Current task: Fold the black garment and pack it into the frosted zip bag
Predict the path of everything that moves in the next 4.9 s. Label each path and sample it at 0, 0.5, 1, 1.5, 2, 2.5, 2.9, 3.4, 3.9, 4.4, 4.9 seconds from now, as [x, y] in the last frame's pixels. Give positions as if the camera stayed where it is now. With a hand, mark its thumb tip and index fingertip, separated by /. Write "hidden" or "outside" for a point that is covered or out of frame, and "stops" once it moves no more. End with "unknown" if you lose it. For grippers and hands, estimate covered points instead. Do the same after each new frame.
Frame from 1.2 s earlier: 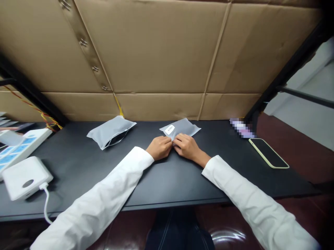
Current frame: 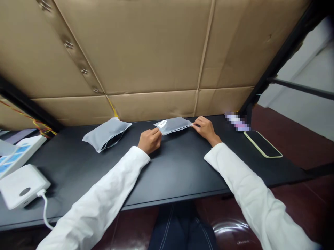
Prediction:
frosted zip bag with white label: [173, 125] [170, 127] [165, 129] [162, 131] [170, 135] [168, 134] [166, 134] [144, 128] stops
black garment: hidden hidden [171, 134] [168, 137] [192, 164] [193, 166] [192, 164] [176, 140] [177, 141] [177, 144] [180, 146]
left hand: [161, 134]/[159, 139] [159, 136]/[161, 131] [162, 139]/[168, 134] [161, 137]/[163, 134] [178, 160]/[185, 158] [179, 158]/[186, 156] [177, 156]/[186, 155] [163, 142]/[170, 134] [174, 149]/[174, 137] [160, 142]/[166, 128] [164, 145]/[156, 150]
right hand: [191, 125]/[192, 126] [186, 130]/[188, 128] [181, 132]/[181, 130] [178, 135]/[176, 133] [189, 124]/[189, 122] [188, 126]/[189, 124] [187, 128]/[186, 127] [184, 126]/[183, 126] [185, 147]/[176, 124] [187, 136]/[185, 122] [194, 133]/[193, 125]

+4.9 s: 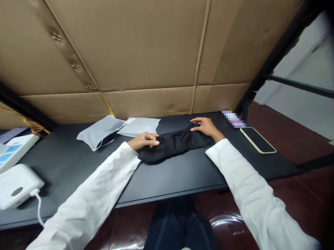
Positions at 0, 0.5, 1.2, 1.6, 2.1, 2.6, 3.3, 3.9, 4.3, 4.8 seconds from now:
black garment: [176, 144] [177, 141] [179, 158] [172, 148] [172, 148] [176, 143] [176, 143] [179, 147] [175, 143] [178, 150]
left hand: [160, 142]/[152, 147] [156, 141]/[156, 137] [155, 178]/[155, 174] [154, 146]/[147, 144] [150, 153]/[147, 146] [153, 152]/[147, 143] [149, 155]/[138, 151] [161, 142]/[159, 138] [167, 149]/[174, 147] [168, 149]/[167, 153]
right hand: [191, 130]/[190, 122] [198, 132]/[197, 125] [204, 151]/[200, 145] [188, 132]/[188, 129] [189, 131]/[190, 127] [195, 128]/[198, 125] [194, 128]/[200, 126] [188, 141]/[186, 133] [193, 149]/[180, 136] [177, 144]/[178, 139]

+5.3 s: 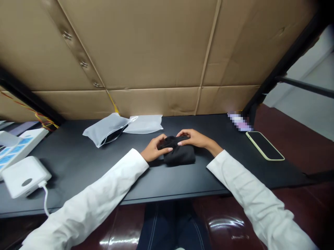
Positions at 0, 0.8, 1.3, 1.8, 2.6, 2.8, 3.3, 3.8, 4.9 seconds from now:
frosted zip bag with white label: [144, 124] [144, 124] [146, 123] [158, 133] [168, 132] [167, 132] [167, 132] [166, 131] [161, 131]
black garment: [177, 150] [175, 151] [182, 131] [185, 134] [166, 142] [163, 143] [163, 143] hidden hidden
left hand: [172, 149]/[166, 145] [170, 145]/[171, 136] [140, 129]/[139, 125] [152, 134]/[157, 133] [156, 144]/[171, 134] [154, 144]/[169, 133] [156, 145]/[169, 134] [162, 147]/[167, 134] [152, 141]/[162, 136]
right hand: [179, 145]/[177, 138] [178, 148]/[174, 138] [185, 129]/[184, 126] [178, 139]/[175, 126] unknown

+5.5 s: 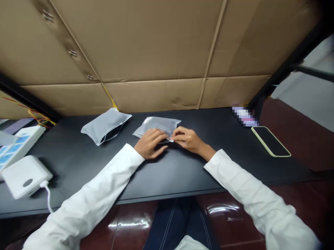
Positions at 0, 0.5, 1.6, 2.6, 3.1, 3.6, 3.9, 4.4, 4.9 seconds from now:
frosted zip bag with white label: [158, 128] [156, 129] [165, 125] [167, 128] [167, 127] [167, 127] [167, 127] [164, 128] [168, 127]
left hand: [167, 145]/[169, 139] [168, 141]/[168, 141] [159, 134]/[160, 133] [163, 140]/[164, 137] [164, 138]/[162, 137] [165, 137]/[167, 136] [164, 136]/[165, 135] [166, 139]/[168, 139] [162, 137]/[165, 137]
right hand: [174, 140]/[170, 142] [171, 139]/[167, 141] [174, 132]/[171, 131] [175, 134]/[173, 136] [175, 133]/[173, 135] [172, 135]/[170, 137] [175, 134]/[173, 135] [172, 136]/[170, 138] [174, 135]/[174, 137]

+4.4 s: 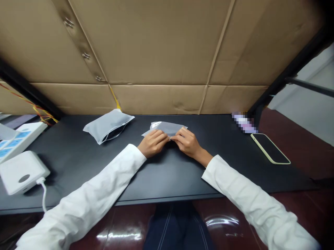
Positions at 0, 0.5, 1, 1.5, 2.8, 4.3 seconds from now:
frosted zip bag with white label: [166, 130] [170, 129] [172, 129] [170, 128] [164, 129] [176, 123]
left hand: [168, 140]/[169, 140] [163, 139]/[167, 139] [164, 141]/[167, 141] [160, 138]/[165, 139] [162, 139]/[162, 139] [156, 129]/[157, 130]
right hand: [174, 138]/[172, 140] [175, 137]/[175, 140] [175, 140]/[174, 140] [179, 137]/[178, 137] [185, 137]/[181, 135] [197, 124]/[196, 126]

